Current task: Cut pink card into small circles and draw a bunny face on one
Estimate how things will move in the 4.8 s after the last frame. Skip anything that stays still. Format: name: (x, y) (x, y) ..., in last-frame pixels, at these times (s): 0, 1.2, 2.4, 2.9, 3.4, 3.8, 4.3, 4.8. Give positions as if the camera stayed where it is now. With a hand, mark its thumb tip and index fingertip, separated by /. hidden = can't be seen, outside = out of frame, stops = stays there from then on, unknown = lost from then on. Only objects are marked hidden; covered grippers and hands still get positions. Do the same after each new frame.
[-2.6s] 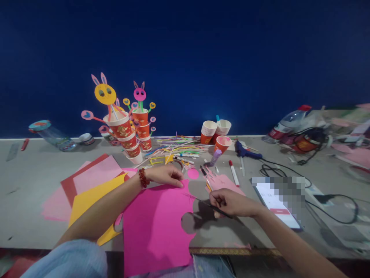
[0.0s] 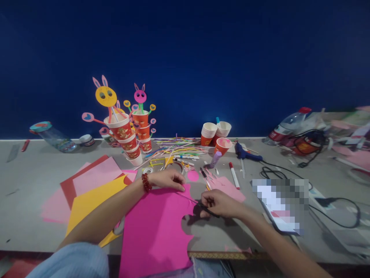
black-handled scissors: (195, 202) (193, 201) (192, 200) (200, 203) (200, 207) (197, 209) (198, 198) (201, 200)
large bright pink card sheet: (156, 226) (160, 227) (160, 227) (158, 229) (160, 230) (151, 218) (147, 215) (146, 209)
small bright pink card piece: hidden hidden hidden (176, 178) (170, 202) (162, 183) (163, 184) (184, 195)
left hand: (187, 193)/(180, 191) (185, 185)/(178, 186) (184, 186)/(179, 188) (175, 177)/(172, 181) (170, 198)/(165, 205) (159, 183)/(155, 187) (162, 183)/(156, 188) (183, 194)/(177, 199)
right hand: (200, 217)/(210, 208) (190, 212)/(203, 208) (187, 206)/(201, 208) (197, 208)/(209, 212) (204, 216)/(208, 214) (203, 219)/(203, 213) (202, 205)/(201, 203) (205, 209)/(207, 208)

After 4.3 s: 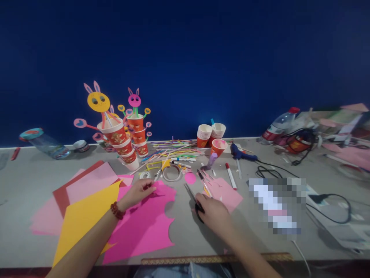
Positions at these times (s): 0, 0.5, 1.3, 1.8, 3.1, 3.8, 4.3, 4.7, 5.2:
black-handled scissors: (195, 201) (199, 203) (189, 203) (187, 199) (198, 201) stops
large bright pink card sheet: (143, 222) (140, 215) stops
small bright pink card piece: (160, 188) (181, 199) (187, 218) (185, 215) (177, 215) (185, 213) (187, 220) (183, 215) (184, 215)
small clear tape roll: (145, 175) (145, 175) (145, 175) (145, 175) (145, 175) (145, 177) (149, 180) (181, 214) (184, 213)
left hand: (159, 187)/(153, 192) (180, 198)/(174, 203) (186, 217)/(187, 217) (184, 216)/(183, 216) (178, 213)/(167, 218) (149, 179)/(147, 170) (151, 185)/(152, 173) (179, 224)/(187, 204) (180, 223)/(188, 203)
right hand: (200, 208)/(199, 205) (203, 212)/(205, 211) (196, 217)/(192, 208) (197, 216)/(195, 203) (197, 212)/(196, 210) (191, 210)/(195, 217) (195, 219)/(194, 222) (193, 215)/(192, 213) (196, 217)/(195, 215)

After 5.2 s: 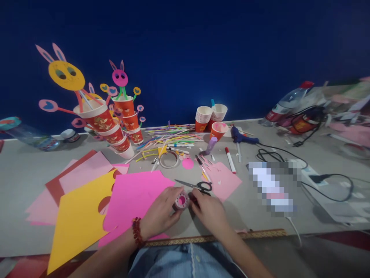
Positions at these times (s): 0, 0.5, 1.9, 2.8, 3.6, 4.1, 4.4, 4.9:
black marker pen: (202, 167) (202, 167) (202, 167) (202, 167) (198, 163) (224, 188) (202, 200) (197, 197)
right hand: (194, 201)/(193, 199) (197, 201)/(195, 196) (197, 205)/(195, 209) (194, 211)/(187, 211) (204, 168)/(200, 158) (207, 187)/(206, 189) (193, 200)/(190, 204) (189, 199)/(187, 205)

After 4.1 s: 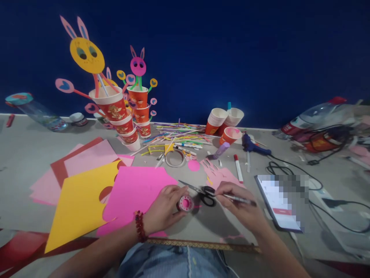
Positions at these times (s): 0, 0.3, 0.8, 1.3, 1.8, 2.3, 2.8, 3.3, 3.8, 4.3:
black marker pen: (236, 198) (209, 207) (202, 202) (203, 206) (191, 213) (185, 204) (200, 193) (201, 194) (193, 187) (182, 188)
right hand: (217, 195)/(215, 196) (200, 206)/(196, 209) (194, 203)/(192, 209) (194, 205)/(191, 208) (189, 211)/(189, 209) (187, 204)/(188, 204) (192, 195)/(193, 205) (193, 196)/(194, 206) (187, 192)/(192, 202) (184, 195)/(188, 199)

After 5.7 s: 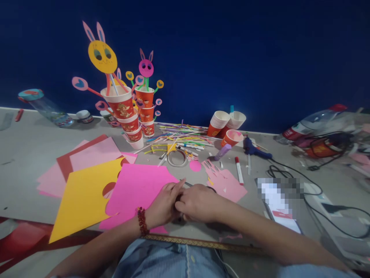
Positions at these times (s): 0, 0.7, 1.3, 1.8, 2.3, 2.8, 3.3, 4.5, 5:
small bright pink card piece: (187, 203) (187, 203) (187, 203) (187, 203) (187, 203) (187, 203) (188, 203) (193, 186) (191, 187)
small clear tape roll: hidden (184, 201) (185, 201) (157, 165) (150, 157) stops
black marker pen: (180, 212) (196, 221) (232, 206) (236, 211) (238, 204) (238, 173) (232, 169) stops
left hand: (178, 209)/(186, 179) (183, 209)/(187, 179) (186, 212)/(188, 181) (157, 168)/(152, 149) (151, 159)/(151, 146) (166, 176)/(171, 173) (187, 210)/(192, 196) (185, 186)/(189, 180) (185, 185)/(190, 183)
right hand: (183, 212)/(184, 209) (192, 211)/(193, 217) (218, 200)/(213, 198) (226, 205)/(221, 200) (233, 204)/(229, 198) (238, 185)/(232, 173) (218, 192)/(213, 186) (202, 191)/(207, 194) (199, 194)/(207, 198)

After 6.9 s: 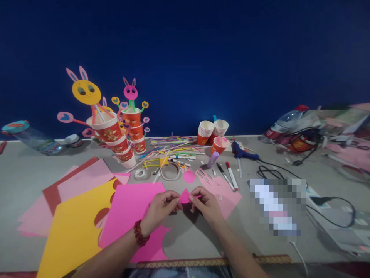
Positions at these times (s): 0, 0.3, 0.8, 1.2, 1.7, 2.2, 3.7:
black-handled scissors: hidden hidden (196, 201) (203, 200) (185, 211) (188, 211) (191, 209)
small bright pink card piece: (184, 198) (183, 198) (179, 189) (175, 187) (179, 189) (182, 191) (184, 190)
left hand: (181, 197)/(181, 202) (182, 200)/(180, 204) (175, 194)/(172, 198) (172, 191)/(168, 195) (176, 195)/(174, 198) (181, 198)/(179, 200) (183, 198)/(182, 198)
right hand: (190, 196)/(192, 199) (190, 195)/(191, 197) (207, 208)/(204, 205) (204, 207)/(205, 206) (182, 224)/(188, 222) (184, 222)/(191, 221) (186, 217)/(195, 222)

